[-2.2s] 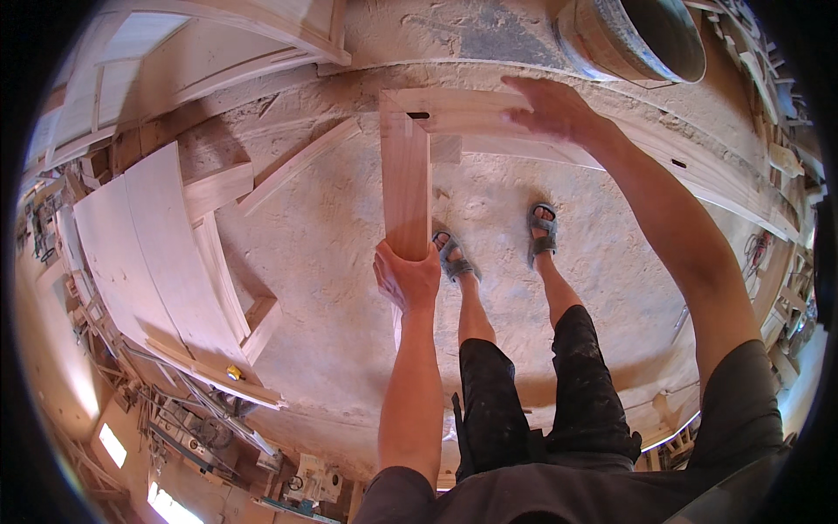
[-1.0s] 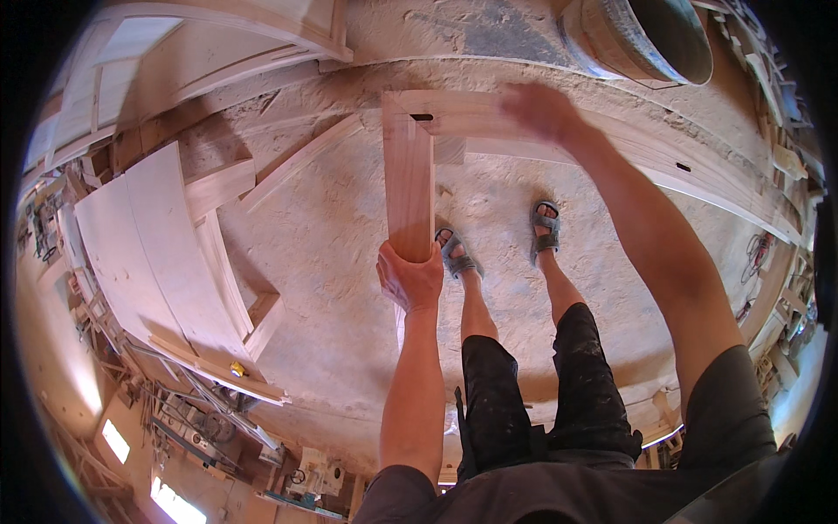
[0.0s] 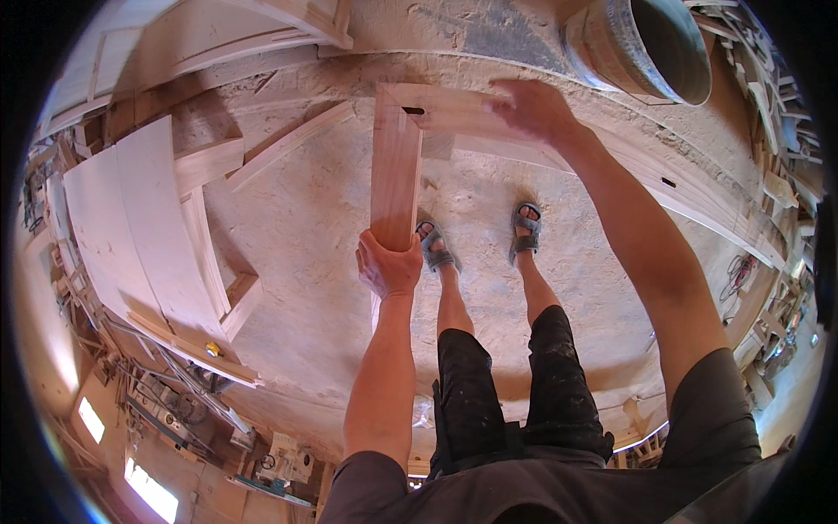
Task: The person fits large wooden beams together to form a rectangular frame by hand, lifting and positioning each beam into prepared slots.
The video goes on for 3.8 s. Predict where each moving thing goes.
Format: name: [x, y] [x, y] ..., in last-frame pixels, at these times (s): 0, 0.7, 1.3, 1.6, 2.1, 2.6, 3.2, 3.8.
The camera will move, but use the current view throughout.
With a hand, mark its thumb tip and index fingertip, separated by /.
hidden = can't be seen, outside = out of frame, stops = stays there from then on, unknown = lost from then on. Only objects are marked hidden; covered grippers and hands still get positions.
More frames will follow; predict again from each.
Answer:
large rectangular wooden frame: [440, 107] [441, 105] [441, 109] [443, 104] [444, 106] [386, 153] [386, 153] [386, 463]
left hand: [412, 235]/[376, 233] [414, 236]/[375, 232] [413, 234]/[375, 232] [414, 233]/[376, 231] [417, 246]/[365, 231] [483, 376]/[455, 375] [498, 448]/[493, 448] [453, 458]/[455, 462]
right hand: [487, 104]/[494, 85] [488, 100]/[501, 98] [490, 132]/[500, 81] [489, 137]/[496, 82] [509, 232]/[512, 189] [564, 341]/[552, 324] [454, 438]/[439, 433] [393, 449]/[373, 451]

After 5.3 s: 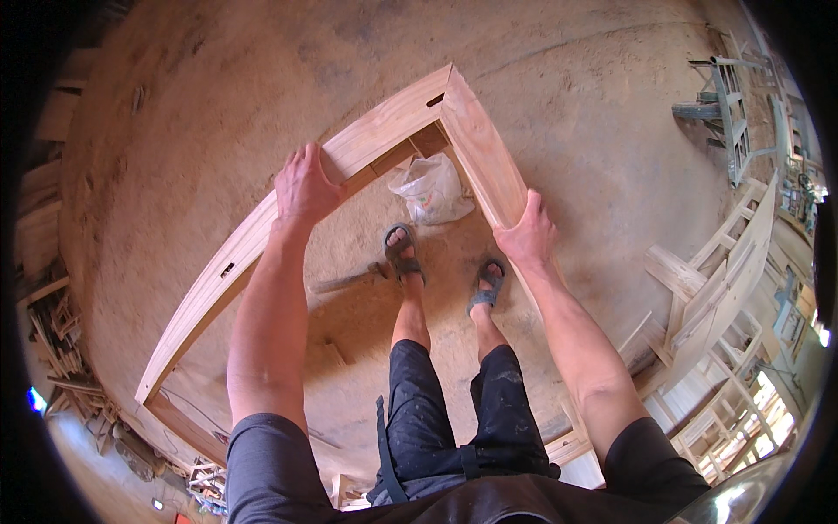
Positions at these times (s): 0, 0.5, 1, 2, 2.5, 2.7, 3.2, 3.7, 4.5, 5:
large rectangular wooden frame: [461, 115] [459, 117] [461, 120] [452, 121] [455, 122] [451, 122] [438, 121] [538, 298] [589, 416] [570, 420]
left hand: [339, 182]/[319, 154] [339, 183]/[320, 158] [339, 182]/[319, 159] [339, 184]/[315, 161] [341, 187]/[316, 161] [339, 188]/[315, 161] [328, 192]/[305, 155] [344, 231]/[323, 182] [573, 419]/[590, 403] [580, 425]/[596, 415]
right hand: [503, 222]/[529, 193] [500, 179]/[523, 157] [499, 163]/[513, 146] [499, 147]/[509, 130] [485, 150]/[496, 135] [482, 149]/[493, 130] [521, 298]/[547, 273] [473, 408]/[484, 395] [512, 463]/[511, 459] [545, 454]/[554, 461]

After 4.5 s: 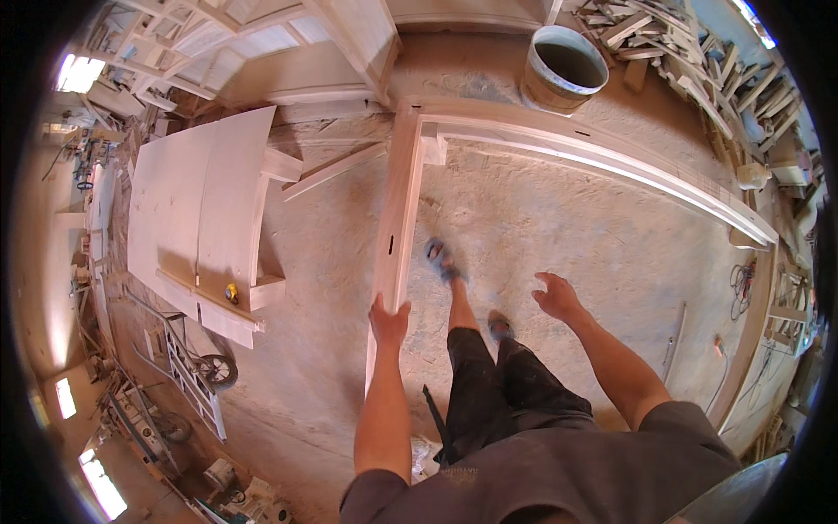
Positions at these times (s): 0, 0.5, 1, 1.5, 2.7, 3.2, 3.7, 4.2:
large rectangular wooden frame: [406, 147] [444, 127] [439, 129] [444, 135] [446, 139] [446, 143] stops
left hand: [409, 305]/[379, 295] [422, 172]/[390, 163] [417, 169]/[393, 166] [420, 173]/[396, 169] [431, 142]/[397, 123] stops
right hand: [535, 293]/[538, 274] [509, 153]/[506, 113] [499, 139]/[496, 107] [482, 138]/[484, 116] stops

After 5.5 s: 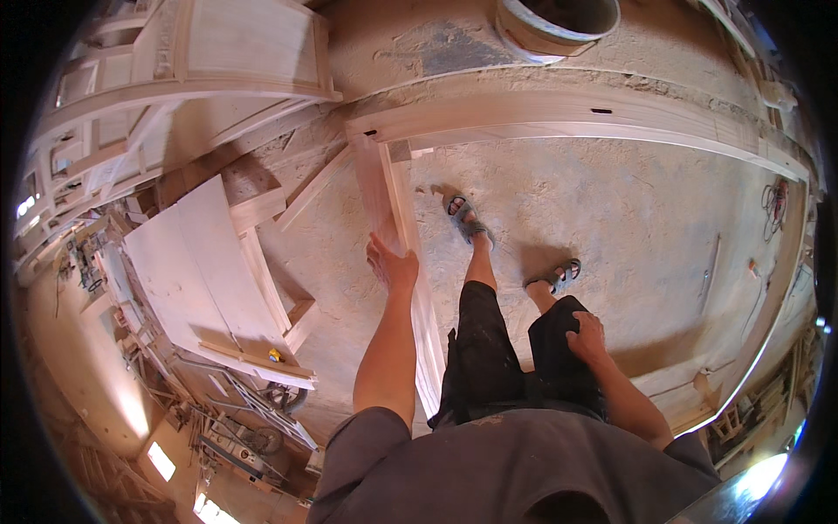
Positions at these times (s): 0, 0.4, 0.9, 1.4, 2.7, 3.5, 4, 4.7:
large rectangular wooden frame: [412, 122] [569, 105] [569, 105] [569, 105] [738, 159] [738, 164] [738, 164] [745, 170]
left hand: [411, 253]/[373, 234] [483, 287]/[457, 257] [566, 267]/[551, 235] [734, 185]/[728, 156] [788, 171]/[791, 152] [790, 173]/[791, 157] stops
right hand: [571, 336]/[576, 316] [599, 358]/[607, 343] [640, 363]/[639, 350] [710, 320]/[705, 318] [791, 228]/[795, 223] stops

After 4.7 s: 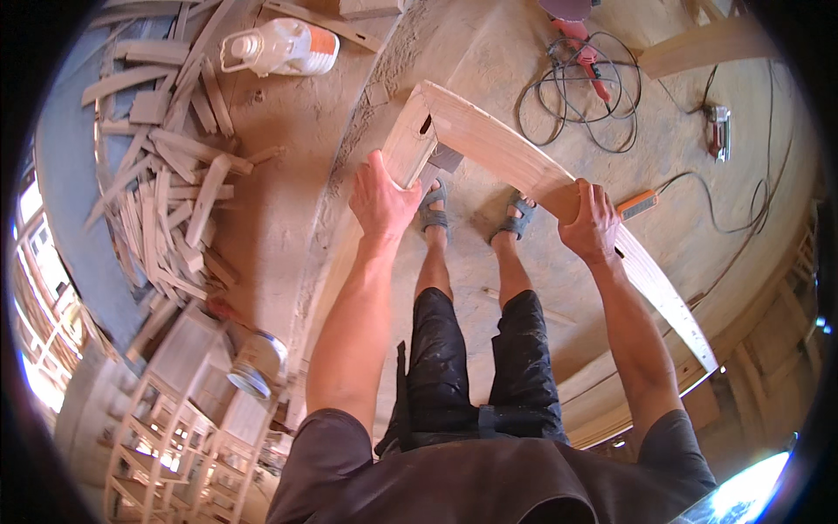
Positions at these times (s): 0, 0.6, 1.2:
large rectangular wooden frame: [469, 134] [479, 118] [477, 115]

